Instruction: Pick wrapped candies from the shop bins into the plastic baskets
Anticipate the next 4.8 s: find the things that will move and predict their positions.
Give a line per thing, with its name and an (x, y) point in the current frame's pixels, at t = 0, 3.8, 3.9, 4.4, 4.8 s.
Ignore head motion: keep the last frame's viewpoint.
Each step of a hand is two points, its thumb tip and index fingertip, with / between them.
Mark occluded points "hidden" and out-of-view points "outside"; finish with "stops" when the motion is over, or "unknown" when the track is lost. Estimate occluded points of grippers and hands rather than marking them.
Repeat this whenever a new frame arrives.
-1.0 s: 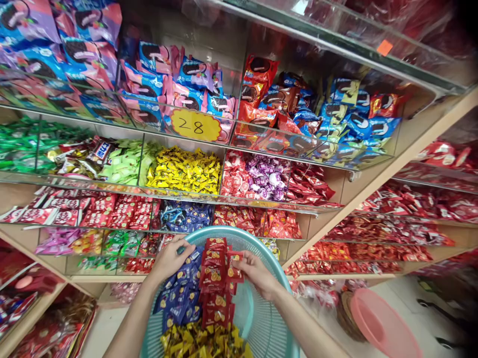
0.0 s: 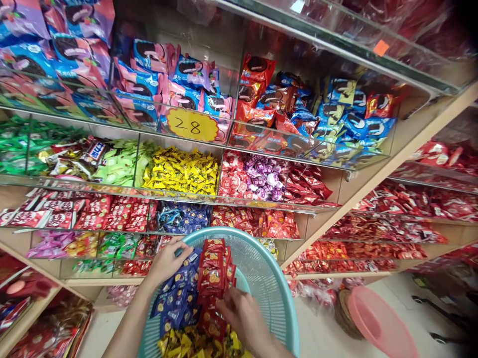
teal plastic basket: (220, 303) (222, 282) (224, 282) (223, 286) (222, 293)
left hand: (192, 248)/(188, 256) (183, 243)/(182, 245) stops
right hand: (219, 305)/(228, 311) (222, 207)/(222, 204) (222, 207)/(222, 204) (230, 214)/(228, 215) (231, 216)/(231, 219)

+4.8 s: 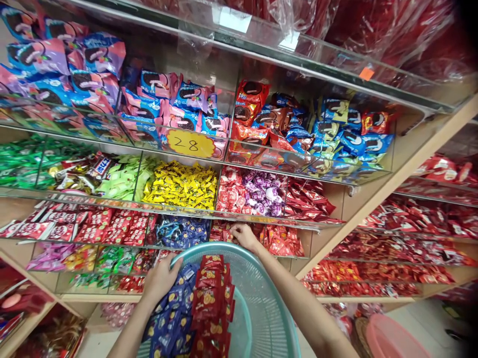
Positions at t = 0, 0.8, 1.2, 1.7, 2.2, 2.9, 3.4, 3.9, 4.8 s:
teal plastic basket: (219, 317) (214, 324) (215, 328) stops
red candy packet: (234, 232) (239, 266) (230, 285) (225, 293) (223, 306) (224, 310) (225, 310) hidden hidden
right hand: (231, 231)/(231, 234) (244, 256)/(239, 258) (226, 295)/(231, 267) (225, 299)/(222, 294) (225, 320)/(223, 301) (231, 299)/(242, 272) (230, 289)/(229, 286) (221, 254)/(225, 251) (241, 234)/(237, 232)

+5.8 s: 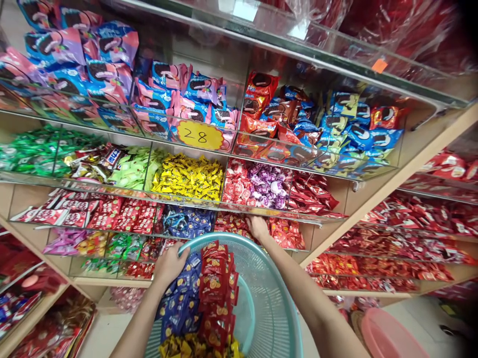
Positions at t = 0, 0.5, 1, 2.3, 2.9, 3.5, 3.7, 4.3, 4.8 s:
red candy packet: hidden hidden (244, 222) (225, 268) (222, 273) hidden hidden hidden hidden
red candy packet: hidden hidden hidden hidden hidden hidden hidden (256, 237) (224, 271)
right hand: (247, 219)/(247, 218) (236, 223)/(237, 216) (241, 221)/(243, 217) (225, 261)/(231, 266) (219, 263)/(228, 268) (259, 235)/(261, 239) (261, 235)/(262, 238) (259, 235)/(258, 241) (232, 273)/(235, 279)

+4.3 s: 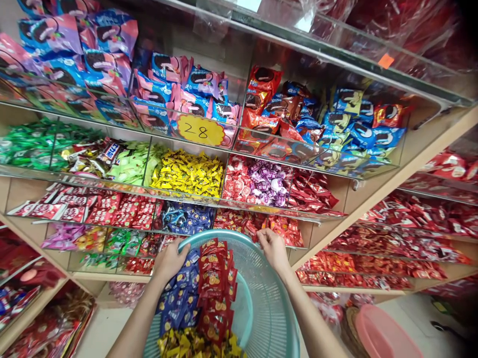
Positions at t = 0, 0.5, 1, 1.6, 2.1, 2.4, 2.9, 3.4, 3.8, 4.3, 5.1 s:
red candy packet: (255, 234) (223, 268) (207, 268) hidden hidden hidden hidden hidden hidden hidden hidden
red candy packet: hidden hidden hidden hidden hidden hidden hidden hidden (229, 231) (223, 260) (222, 269)
right hand: (258, 233)/(257, 238) (231, 269)/(234, 275) (214, 267)/(210, 273) (211, 300)/(207, 280) (212, 302)/(209, 285) (210, 311)/(206, 295) (227, 226)/(227, 226) (225, 221)/(225, 224) (232, 237)/(228, 236) (233, 273)/(227, 265) (229, 275)/(226, 280)

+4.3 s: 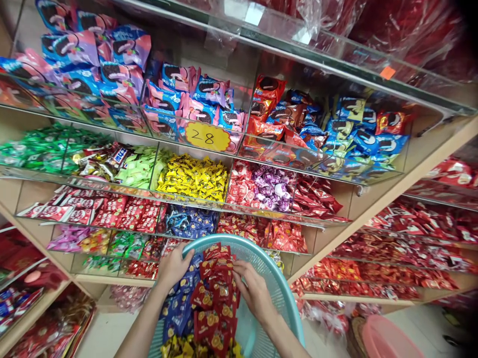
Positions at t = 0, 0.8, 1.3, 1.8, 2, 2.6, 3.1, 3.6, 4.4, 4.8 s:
teal plastic basket: (226, 311) (226, 315) (226, 313) (226, 316) (226, 316) (225, 318) stops
red candy packet: (228, 266) (226, 274) (212, 273) hidden hidden hidden hidden hidden hidden hidden
right hand: (238, 279)/(231, 270) (233, 281)/(230, 286) (215, 283)/(216, 281) (209, 324)/(211, 296) (211, 324)/(208, 297) (221, 311)/(214, 287) (211, 321)/(207, 299) (202, 351)/(194, 326) (222, 345)/(214, 325) (212, 344)/(214, 329)

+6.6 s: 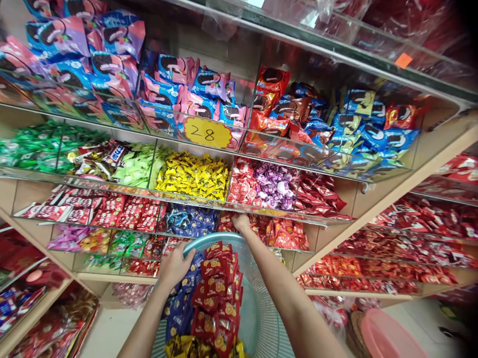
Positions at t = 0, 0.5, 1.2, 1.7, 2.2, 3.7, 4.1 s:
teal plastic basket: (226, 309) (226, 315) stops
red candy packet: hidden (248, 233) (232, 317) (219, 320) (217, 315) hidden hidden
right hand: (232, 216)/(235, 219) (256, 231)/(252, 232) (236, 317)/(233, 294) (222, 319)/(228, 310) (223, 313)/(231, 302) (213, 328)/(207, 287) (229, 323)/(230, 281)

